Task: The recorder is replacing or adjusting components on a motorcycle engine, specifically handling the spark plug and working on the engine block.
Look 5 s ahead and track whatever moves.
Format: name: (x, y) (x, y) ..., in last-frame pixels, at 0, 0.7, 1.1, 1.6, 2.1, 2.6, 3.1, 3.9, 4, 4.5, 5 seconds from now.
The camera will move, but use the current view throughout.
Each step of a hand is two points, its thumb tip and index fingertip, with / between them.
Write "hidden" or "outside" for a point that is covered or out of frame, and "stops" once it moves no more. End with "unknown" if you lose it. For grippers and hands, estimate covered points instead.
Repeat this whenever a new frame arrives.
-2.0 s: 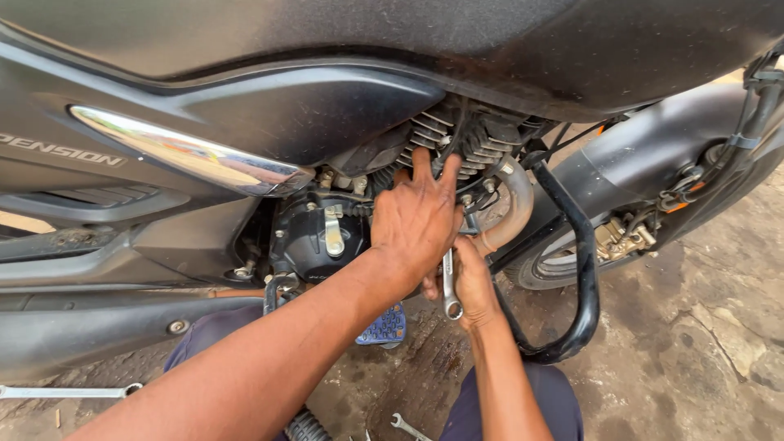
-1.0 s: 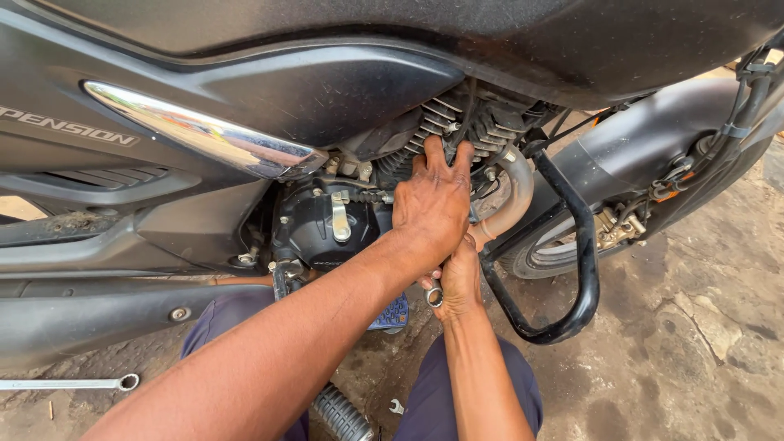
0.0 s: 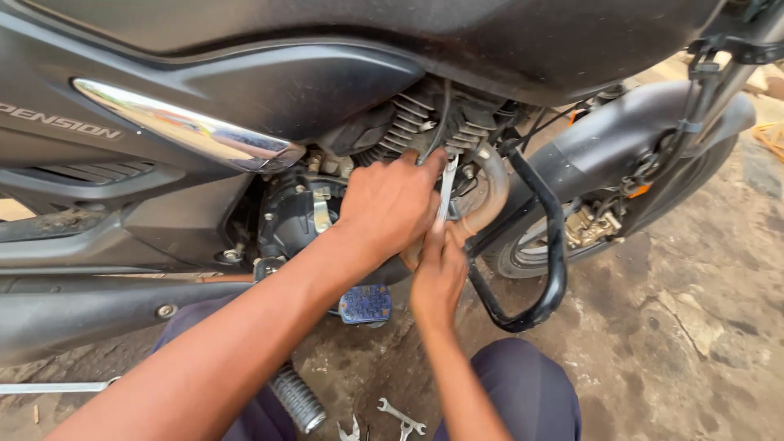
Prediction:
silver combination wrench: (446, 196) (382, 347) stops
grey tubular spark plug socket: hidden hidden (502, 169) (496, 181) (494, 176) (497, 179) (509, 184) (489, 190) (488, 182) (487, 176) (481, 163)
black spark plug cap with lead: (428, 151) (455, 142) (470, 102) (455, 102) (453, 110) (460, 111) (447, 103) (446, 113) (441, 109) (440, 110) (442, 102)
left hand: (431, 189)/(436, 156) (456, 163)/(456, 111) (462, 151)/(494, 132) (464, 151)/(470, 135) (465, 154)/(473, 141) (465, 153)/(476, 135) (457, 154)/(472, 141) (448, 163)/(462, 149) (446, 161)/(459, 147) (456, 159)/(460, 148) (458, 147)/(461, 138)
right hand: (434, 230)/(423, 243) (430, 255)/(463, 237) (496, 184)/(512, 156) (506, 188)/(500, 189) (513, 174)/(501, 192) (480, 182)/(505, 170) (505, 176)/(506, 175) (494, 163)/(474, 176) (475, 173)/(476, 166) (485, 175)/(479, 178) (482, 168)/(479, 164)

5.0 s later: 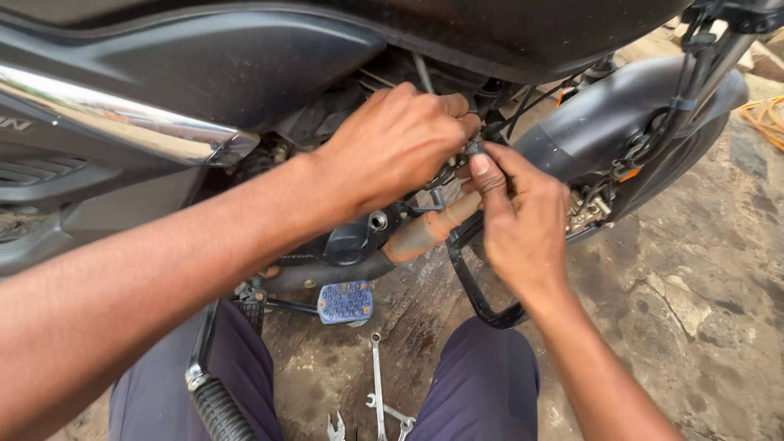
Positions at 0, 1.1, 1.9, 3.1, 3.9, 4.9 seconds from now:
black spark plug cap with lead: (429, 86) (449, 117) (407, 117) (460, 96) (441, 101) (431, 97)
left hand: (448, 134)/(451, 124) (417, 262)/(428, 247) (401, 157)/(402, 133) (392, 332)/(384, 297) (387, 337)/(380, 302) (327, 297)/(316, 304)
right hand: (475, 157)/(472, 152) (426, 149)/(434, 121) (453, 141)/(447, 117) (446, 104)/(466, 98) (410, 117)/(448, 105) (405, 111)/(436, 100)

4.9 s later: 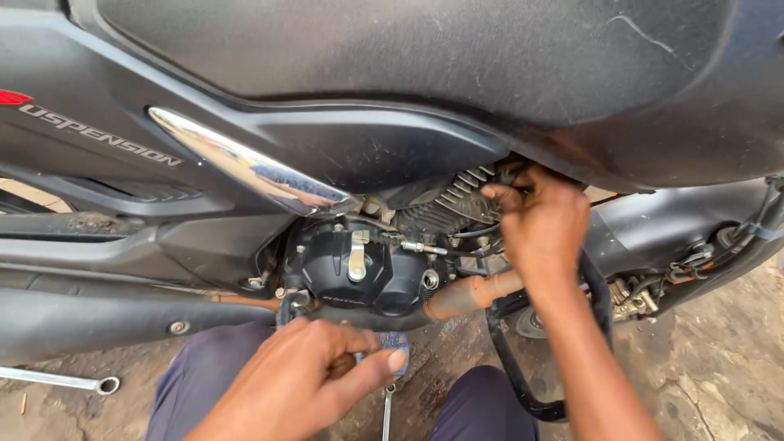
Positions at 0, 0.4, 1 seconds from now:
left hand: (401, 355)/(380, 354) (405, 338)/(383, 372) (387, 322)/(375, 369)

